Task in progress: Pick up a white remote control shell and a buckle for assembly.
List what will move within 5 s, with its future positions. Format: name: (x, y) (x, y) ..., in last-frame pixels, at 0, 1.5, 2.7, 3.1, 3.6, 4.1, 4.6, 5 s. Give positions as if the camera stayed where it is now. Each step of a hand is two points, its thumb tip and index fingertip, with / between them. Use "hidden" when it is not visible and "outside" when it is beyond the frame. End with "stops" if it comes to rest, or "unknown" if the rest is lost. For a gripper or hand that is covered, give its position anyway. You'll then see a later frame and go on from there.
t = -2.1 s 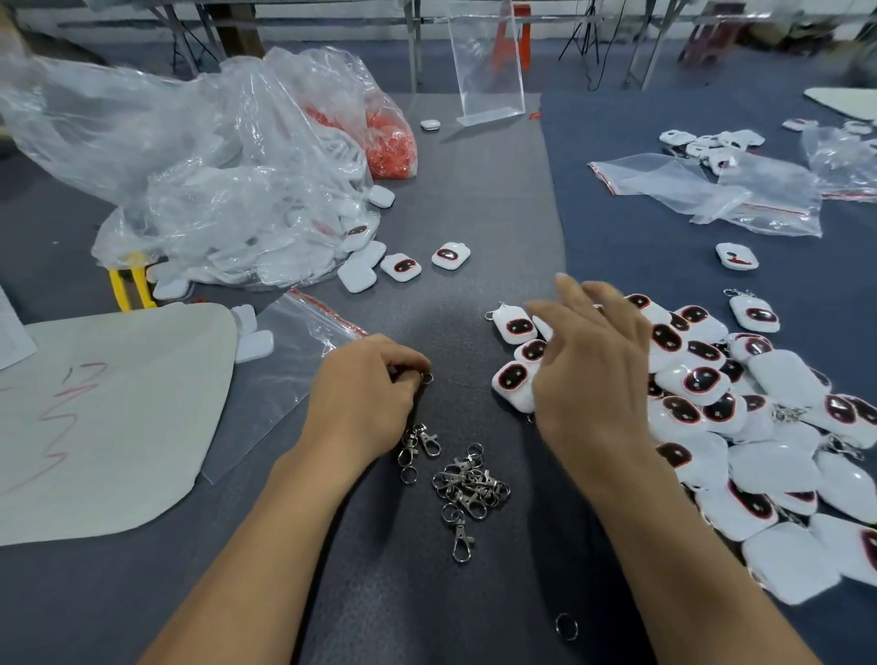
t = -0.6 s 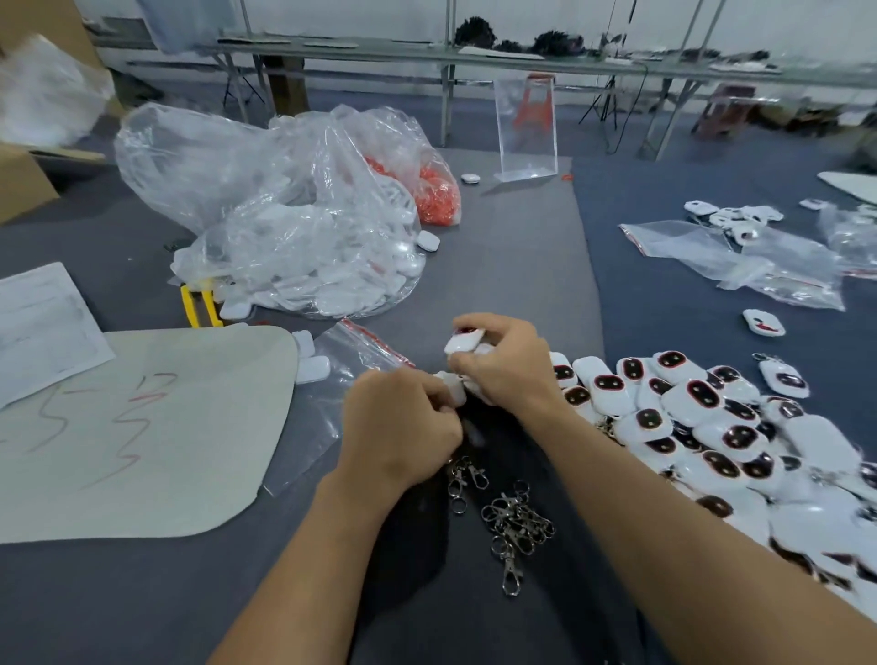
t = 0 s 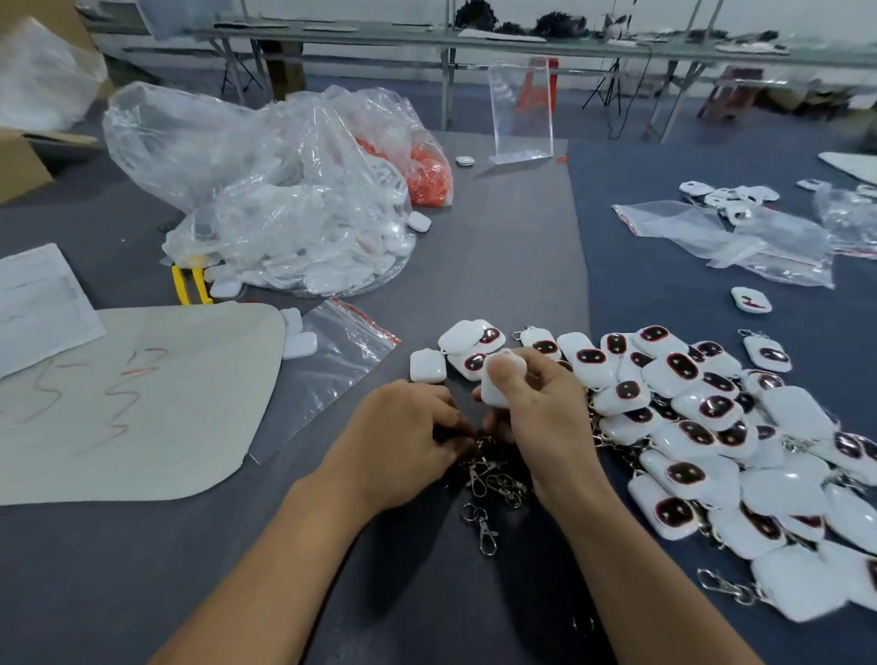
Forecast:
white remote control shell: (500, 380) (508, 381) (504, 389) (506, 397) (555, 359) (565, 345) (506, 382) (506, 378)
metal keyring buckle: hidden (451, 397) (444, 392) (462, 402) (456, 400) (451, 394) (463, 420) (419, 398)
white remote shell with buckle: (539, 343) (539, 343) (539, 343) (539, 343) (542, 326) stops
left hand: (472, 443)/(484, 435) (452, 398)/(464, 392) (451, 396)/(465, 388) (460, 410)/(472, 406) (456, 416)/(456, 411) (451, 409)/(444, 410) (458, 413)/(461, 419) (436, 384)/(431, 397)
right hand: (489, 364)/(482, 381) (475, 382)/(469, 373) (468, 388)/(455, 391) (477, 402)/(459, 401) (551, 370)/(563, 303) (555, 354)/(575, 286) (493, 384)/(494, 387) (492, 384)/(504, 374)

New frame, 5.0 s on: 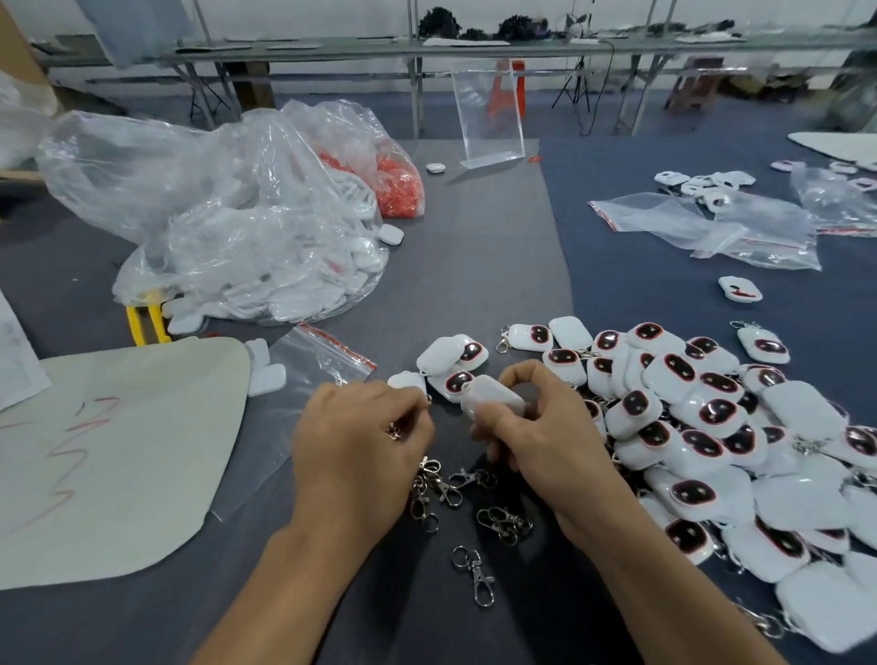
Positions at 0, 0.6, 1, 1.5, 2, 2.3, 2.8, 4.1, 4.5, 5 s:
white remote control shell: (491, 399) (478, 415) (480, 423) (478, 429) (484, 417) (489, 437) (482, 444) hidden (495, 488) hidden
metal keyring buckle: (397, 431) (450, 448) (452, 452) (455, 456) (456, 437) (449, 426) (464, 414) (468, 456) (469, 461) (466, 451)
left hand: (415, 413)/(410, 427) (451, 449)/(463, 439) (450, 454)/(468, 443) (450, 459)/(463, 448) (466, 461)/(471, 445) (448, 433)/(448, 445) (455, 417)/(464, 413) (452, 459)/(471, 457) (461, 469)/(475, 459) (463, 465)/(475, 454)
right hand: (476, 407)/(488, 395) (489, 394)/(482, 386) (486, 405)/(484, 398) (483, 413)/(479, 406) (494, 398)/(483, 393) (489, 425)/(465, 407) (465, 412)/(458, 405) (483, 445)/(455, 443) (480, 448)/(451, 446) (480, 445)/(458, 449)

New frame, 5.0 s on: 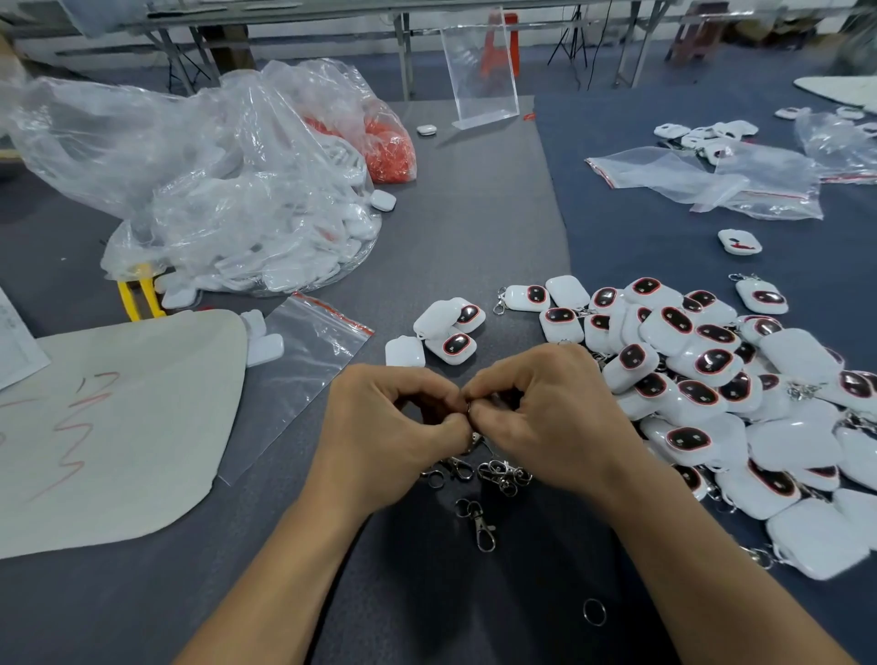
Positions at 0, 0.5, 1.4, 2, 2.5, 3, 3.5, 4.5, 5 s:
white remote control shell: hidden hidden (477, 388) (475, 391) (475, 394) (494, 388) (496, 388) (480, 366) (455, 374)
metal keyring buckle: (465, 407) (461, 398) (454, 407) (449, 388) (452, 385) (463, 400) (464, 402) (448, 373) (447, 384)
left hand: (462, 420)/(473, 410) (450, 402)/(459, 398) (446, 414)/(459, 406) (447, 413)/(462, 401) (454, 412)/(472, 386) (457, 397)/(465, 385) (470, 413)/(467, 403) (456, 383)/(464, 374) (426, 392)/(428, 402)
right hand: (478, 401)/(456, 407) (477, 391)/(463, 399) (484, 374)/(462, 370) (478, 371)/(459, 366) (484, 378)/(466, 382) (499, 378)/(479, 380) (498, 376)/(480, 374) (489, 356)/(468, 351) (457, 364)/(443, 352)

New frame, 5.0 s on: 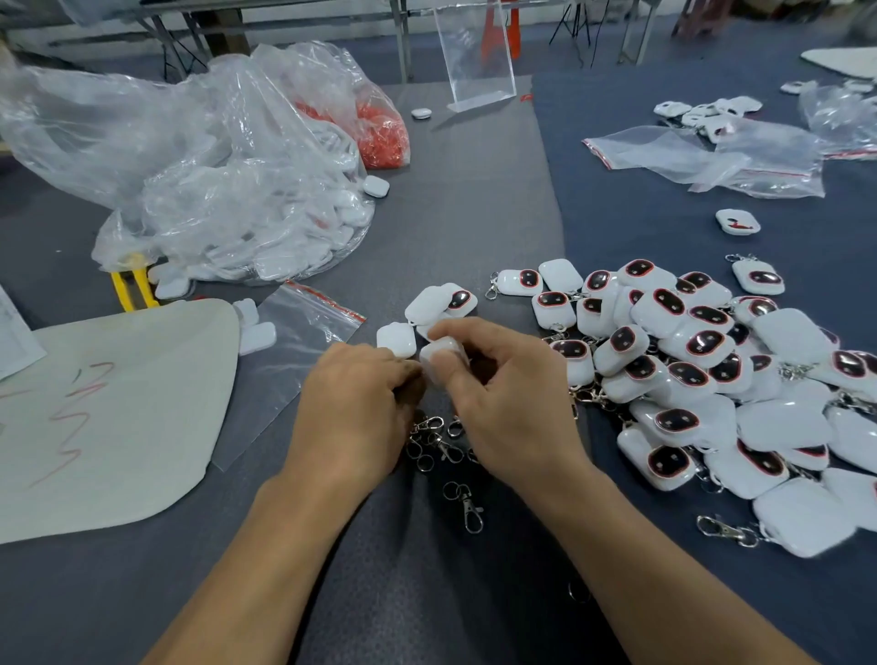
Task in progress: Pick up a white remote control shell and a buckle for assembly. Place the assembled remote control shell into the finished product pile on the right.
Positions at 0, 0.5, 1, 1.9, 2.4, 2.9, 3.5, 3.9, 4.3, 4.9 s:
white remote control shell: (443, 359) (469, 347) (475, 347) (534, 327) (570, 314) stops
white remote control shell: (440, 330) (440, 330) (440, 330) (440, 330) (440, 359) (466, 353) (479, 351) stops
metal keyring buckle: hidden hidden hidden (477, 422) (449, 397) (421, 372) (432, 359) (439, 367) (435, 357) (439, 372)
left hand: (416, 378)/(418, 388) (444, 360)/(454, 360) (448, 365)/(458, 363) (488, 437)/(494, 405) (449, 403)/(463, 400) (417, 346)/(420, 340) (428, 362)/(438, 352) (435, 372)/(445, 371) (432, 362)/(438, 360) (442, 379)/(446, 368)
right hand: (445, 350)/(431, 337) (478, 337)/(455, 330) (485, 337)/(466, 331) (572, 335)/(536, 272) (446, 368)/(424, 340) (470, 333)/(453, 343) (437, 363)/(431, 355) (447, 370)/(439, 367) (439, 366)/(433, 363) (451, 362)/(438, 362)

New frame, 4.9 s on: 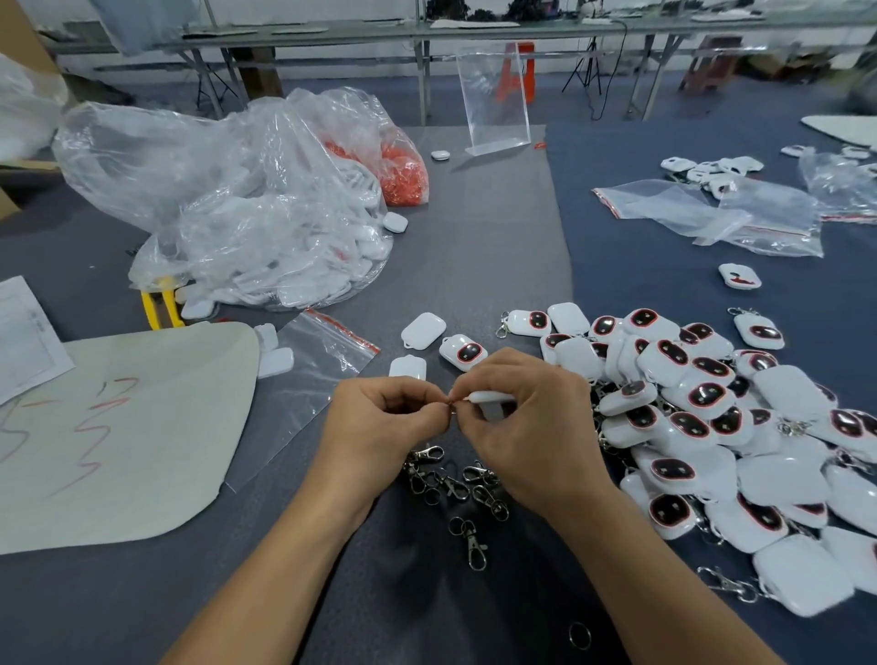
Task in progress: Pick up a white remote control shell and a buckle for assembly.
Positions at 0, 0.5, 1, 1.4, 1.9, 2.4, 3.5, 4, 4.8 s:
white remote control shell: (491, 398) (501, 391) (498, 398) (495, 391) (477, 407) (474, 419) (493, 424) (498, 404) (484, 409)
metal keyring buckle: (451, 407) (453, 407) (453, 419) (422, 397) (443, 405) hidden (450, 419) (457, 418) (447, 421)
left hand: (453, 414)/(458, 405) (448, 410)/(457, 395) (453, 423)/(454, 410) (422, 415)/(417, 413) (451, 436)/(465, 421) (450, 435)/(451, 434) (442, 420)/(454, 422) (449, 421)/(464, 417) (440, 432)/(435, 431)
right hand: (462, 399)/(451, 399) (457, 399)/(454, 395) (453, 416)/(451, 415) (473, 403)/(474, 369) (481, 409)/(460, 399) (471, 414)/(453, 415) (471, 403)/(470, 401) (464, 399)/(457, 405) (478, 401)/(466, 374)

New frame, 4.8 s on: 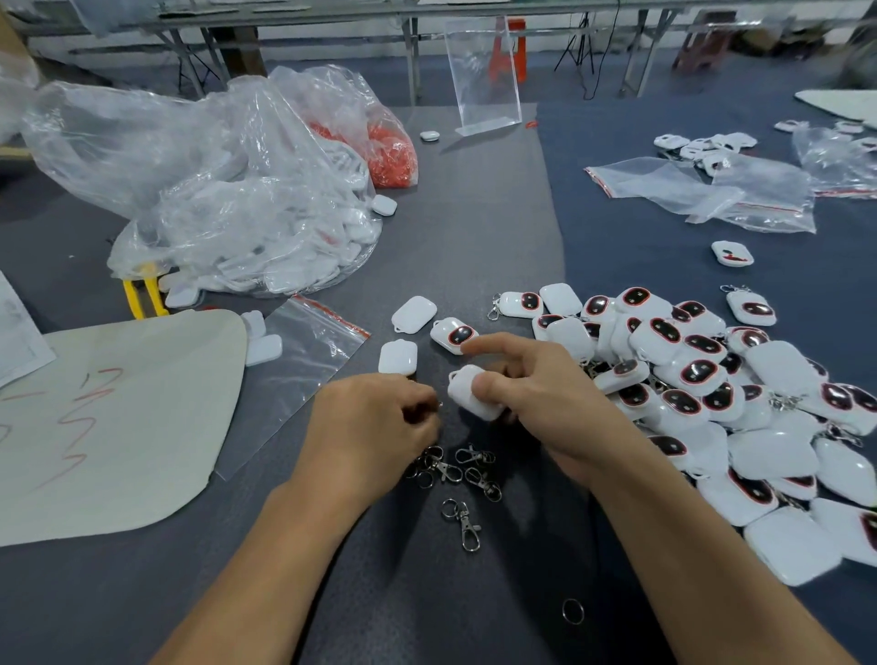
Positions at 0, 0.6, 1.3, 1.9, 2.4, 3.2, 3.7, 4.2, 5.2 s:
white remote control shell: (476, 391) (469, 391) (468, 397) (476, 393) (483, 382) (481, 376) (469, 377) (486, 373) (493, 377)
metal keyring buckle: (438, 404) hidden hidden (447, 401) (457, 396) (452, 388) (456, 386) (459, 385) (472, 386)
left hand: (432, 415)/(427, 415) (437, 422)/(459, 392) (436, 421)/(459, 405) (445, 404)/(456, 377) (460, 404)/(454, 404) (454, 388)/(453, 404) (439, 413)/(435, 429) (464, 393)/(462, 408) (468, 387)/(465, 396)
right hand: (470, 383)/(457, 357) (460, 382)/(457, 374) (455, 390)/(456, 385) (472, 387)/(469, 381) (479, 369)/(479, 360) (474, 363)/(471, 356) (456, 376)/(449, 373) (486, 358)/(477, 349) (484, 365)/(477, 356)

